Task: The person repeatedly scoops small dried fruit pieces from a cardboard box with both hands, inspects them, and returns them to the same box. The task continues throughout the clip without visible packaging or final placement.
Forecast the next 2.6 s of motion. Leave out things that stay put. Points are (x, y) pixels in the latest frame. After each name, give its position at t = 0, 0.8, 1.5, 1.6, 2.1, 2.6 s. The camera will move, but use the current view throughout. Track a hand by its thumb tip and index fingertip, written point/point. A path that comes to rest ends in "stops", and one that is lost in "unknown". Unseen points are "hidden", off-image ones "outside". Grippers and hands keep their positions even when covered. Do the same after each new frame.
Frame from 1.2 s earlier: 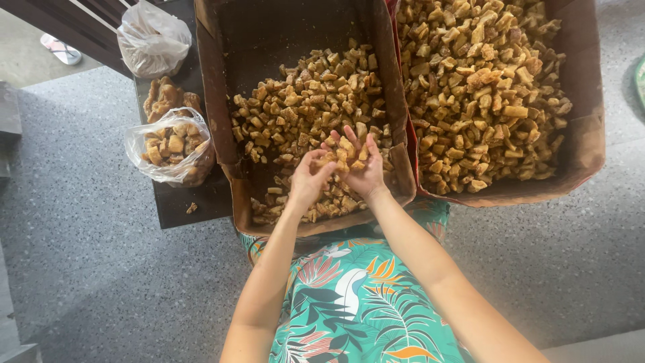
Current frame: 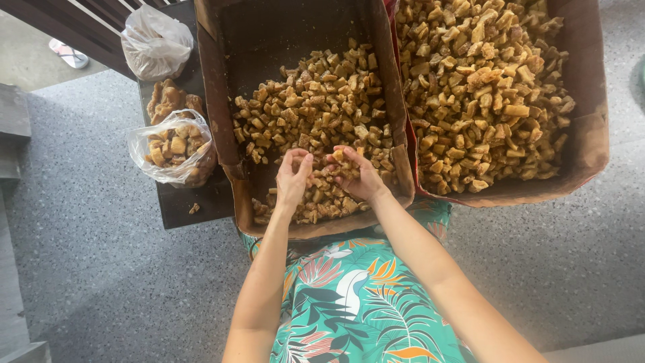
left hand: (312, 158)/(308, 153) (323, 163)/(321, 157) (315, 149)/(319, 145) (316, 150)/(319, 142) (345, 151)/(346, 143) (326, 139)/(330, 135)
right hand: (347, 151)/(336, 148) (338, 160)/(331, 155) (370, 140)/(337, 141) (371, 140)/(338, 140) (369, 144)/(342, 145) (362, 141)/(336, 148)

